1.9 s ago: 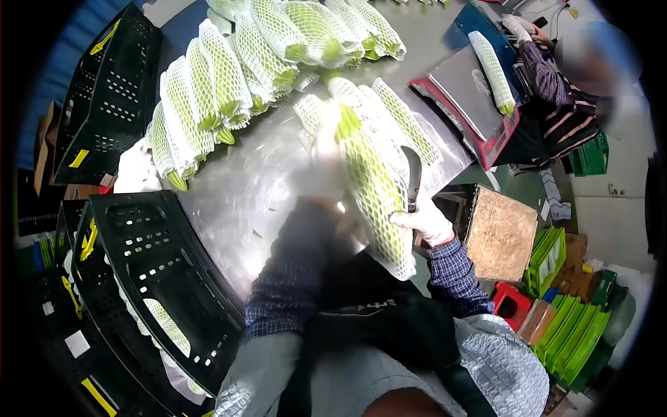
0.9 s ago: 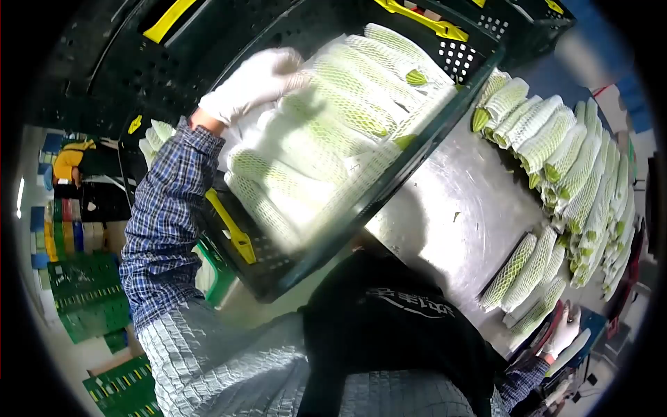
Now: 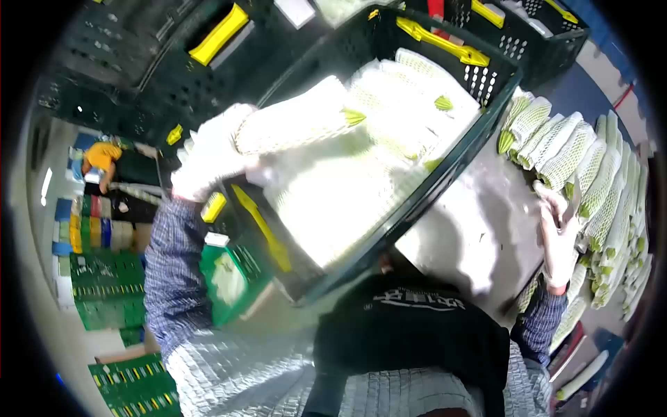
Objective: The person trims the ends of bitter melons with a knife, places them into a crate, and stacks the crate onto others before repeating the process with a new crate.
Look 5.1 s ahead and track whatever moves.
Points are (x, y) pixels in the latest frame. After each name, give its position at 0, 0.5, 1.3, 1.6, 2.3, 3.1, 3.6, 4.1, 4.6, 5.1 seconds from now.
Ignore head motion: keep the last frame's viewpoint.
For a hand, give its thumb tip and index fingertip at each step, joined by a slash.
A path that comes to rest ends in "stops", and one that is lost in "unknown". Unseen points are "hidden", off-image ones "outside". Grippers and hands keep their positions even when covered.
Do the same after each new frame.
curved knife: (571, 203) (366, 180) (274, 287) (276, 300) (305, 306) (290, 315) (370, 205) (443, 92) (420, 189) (554, 312)
bitter melon in foam net: (297, 120) (344, 130) (250, 173) (244, 175) (319, 183) (263, 166) (287, 188) (277, 192) (400, 188) (549, 303)
left hand: (266, 162)/(266, 123) (335, 210)/(335, 140) (267, 247)/(303, 191) (256, 241)/(293, 180) (296, 172)/(253, 159) (287, 205)/(276, 165) (237, 173)/(268, 149) (245, 188)/(279, 166) (342, 251)/(364, 205) (332, 203)/(359, 163)
right hand: (540, 211)/(539, 188) (390, 169)/(424, 120) (313, 242)/(299, 230) (306, 245)/(298, 236) (329, 262)/(320, 254) (320, 260)/(311, 251) (372, 215)/(348, 187) (428, 132)/(430, 98) (398, 251)/(405, 192) (540, 315)/(560, 295)

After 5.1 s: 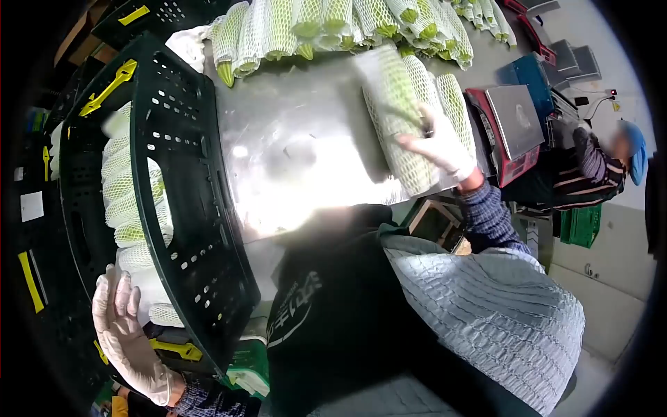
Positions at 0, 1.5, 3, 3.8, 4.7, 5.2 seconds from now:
curved knife: (412, 120) (306, 143) (162, 397) (81, 216) (56, 203) (62, 159)
bitter melon in foam net: (398, 120) (393, 102) stops
bitter melon in foam net: (135, 259) (157, 271) (91, 271) (199, 400) hidden hidden
bitter melon in foam net: (133, 236) (133, 236) (133, 236) (133, 236) (142, 231) (107, 239)
left hand: (100, 330)/(99, 277) (161, 289)/(138, 260) (112, 322)/(88, 303) (191, 416)/(187, 406) (141, 247)/(128, 225) (127, 264)/(101, 245)
right hand: (398, 141)/(401, 102) (308, 163)/(300, 145) (138, 350)/(101, 357) (100, 239)/(87, 232) (70, 243)/(67, 232) (70, 219)/(63, 210)

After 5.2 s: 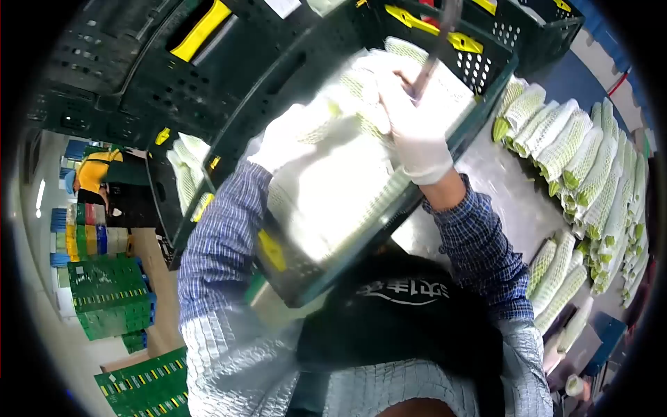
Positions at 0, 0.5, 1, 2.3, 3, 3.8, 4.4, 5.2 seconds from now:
curved knife: (436, 52) (280, 221) (250, 251) (228, 236) (236, 247) (254, 262) (248, 280) (289, 154)
bitter melon in foam net: (328, 113) (271, 135) (262, 142) (256, 128) (264, 126) (276, 166) (236, 192) (218, 169)
left hand: (320, 147)/(314, 107) (308, 166)/(300, 120) (300, 179)/(294, 130) (290, 171)/(259, 131) (276, 177)/(261, 136) (281, 165)/(241, 133) (264, 154)/(234, 116) (183, 193)/(199, 164)
right hand: (379, 85)/(373, 67) (291, 158)/(271, 114) (279, 212)/(245, 189) (279, 215)/(265, 199) (279, 216)/(271, 205) (282, 218)/(248, 208) (278, 225)/(250, 159) (326, 169)/(297, 130)

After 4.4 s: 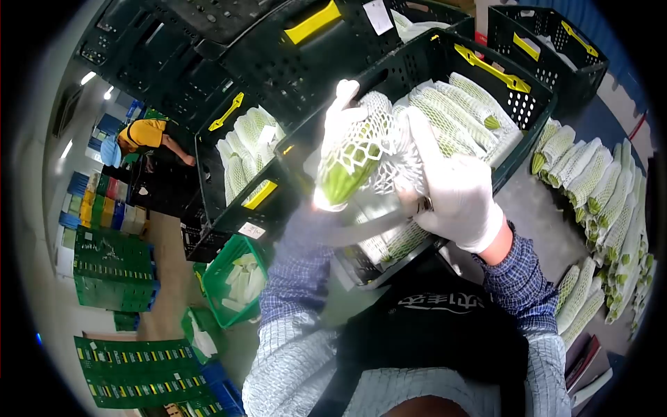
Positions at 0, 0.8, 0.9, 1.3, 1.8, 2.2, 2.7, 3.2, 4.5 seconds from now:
curved knife: (365, 229) (414, 130) (391, 149) (417, 87) (379, 115) (316, 152) (248, 294) (243, 336) (250, 317)
bitter melon in foam net: (360, 151) (319, 141) (321, 152) (317, 216) (284, 237) (255, 297) (270, 326) (273, 359) (308, 342)
left hand: (380, 131)/(357, 94) (278, 153)/(296, 134) (284, 161)/(305, 141) (283, 194)/(326, 170) (238, 229)/(267, 195) (296, 335)/(286, 279) (323, 326)/(290, 286) (274, 329)/(252, 304) (276, 318)/(267, 301)
right hand: (407, 179)/(411, 113) (441, 148)/(427, 112) (426, 157)/(412, 113) (434, 104)/(430, 76) (391, 140)/(377, 122) (325, 205)/(315, 184) (269, 340)/(270, 327) (259, 354)/(261, 344) (274, 337)/(273, 326)

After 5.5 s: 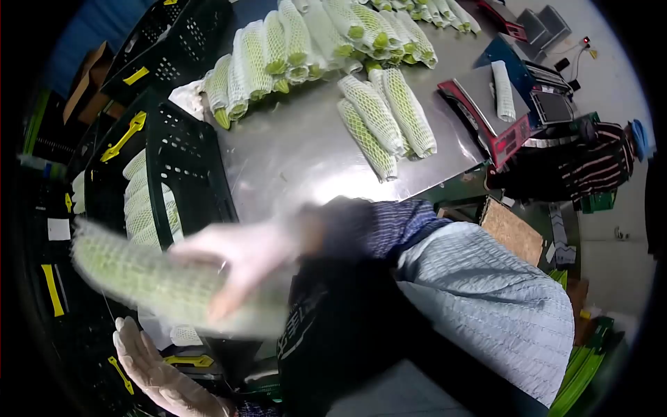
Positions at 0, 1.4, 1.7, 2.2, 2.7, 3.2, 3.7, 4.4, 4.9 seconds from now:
curved knife: hidden (285, 136) (278, 140) (289, 142) (201, 156) (110, 359) (153, 395) (116, 297) (97, 265)
bitter melon in foam net: hidden (218, 331) (215, 333) (196, 327) (77, 340) (114, 300) (108, 318) outside hidden
left hand: (152, 386)/(121, 346) (195, 337)/(194, 322) (204, 338)/(201, 322) (192, 339)/(183, 315) (75, 345)/(62, 325) (134, 322)/(111, 302) (143, 330)/(120, 312) outside outside
right hand: (227, 321)/(178, 278) (313, 139)/(299, 131) (302, 147)/(290, 140) (313, 151)/(302, 144) (204, 165)/(184, 163) (95, 314)/(61, 329) (126, 352)/(115, 353) (124, 286)/(107, 301) (107, 265)/(97, 266)

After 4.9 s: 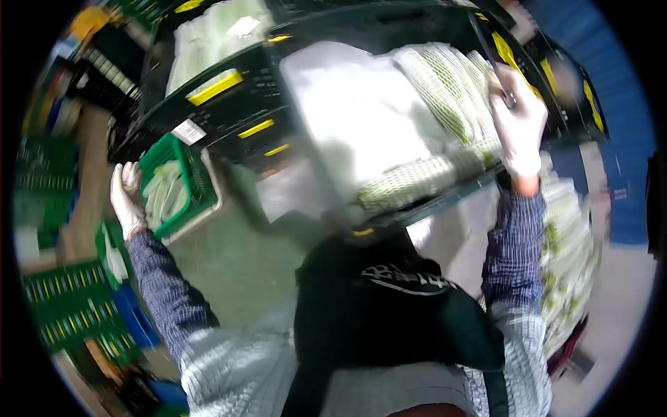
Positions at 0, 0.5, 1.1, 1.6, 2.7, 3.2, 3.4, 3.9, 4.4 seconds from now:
curved knife: (495, 68) (528, 97) (553, 113) (538, 86) (541, 77) (526, 92) (467, 123) (459, 124) (517, 121)
bitter melon in foam net: (417, 179) (425, 174) (389, 92) (413, 71) (338, 69) (351, 32) (371, 36) (399, 34) (415, 39)
left hand: (120, 167)/(125, 159) (433, 187)/(434, 174) (424, 112)/(421, 103) (464, 151)/(453, 71) (410, 91)/(404, 48) (415, 81)/(391, 35) (432, 82)/(417, 46) (449, 95)/(412, 36) (447, 106)/(413, 42)
right hand: (493, 84)/(494, 66) (514, 82)/(511, 76) (548, 95)/(546, 86) (530, 106)/(542, 75) (501, 90)/(492, 86) (482, 120)/(479, 109) (451, 142)/(451, 124) (446, 153)/(449, 124) (482, 147)/(485, 125)

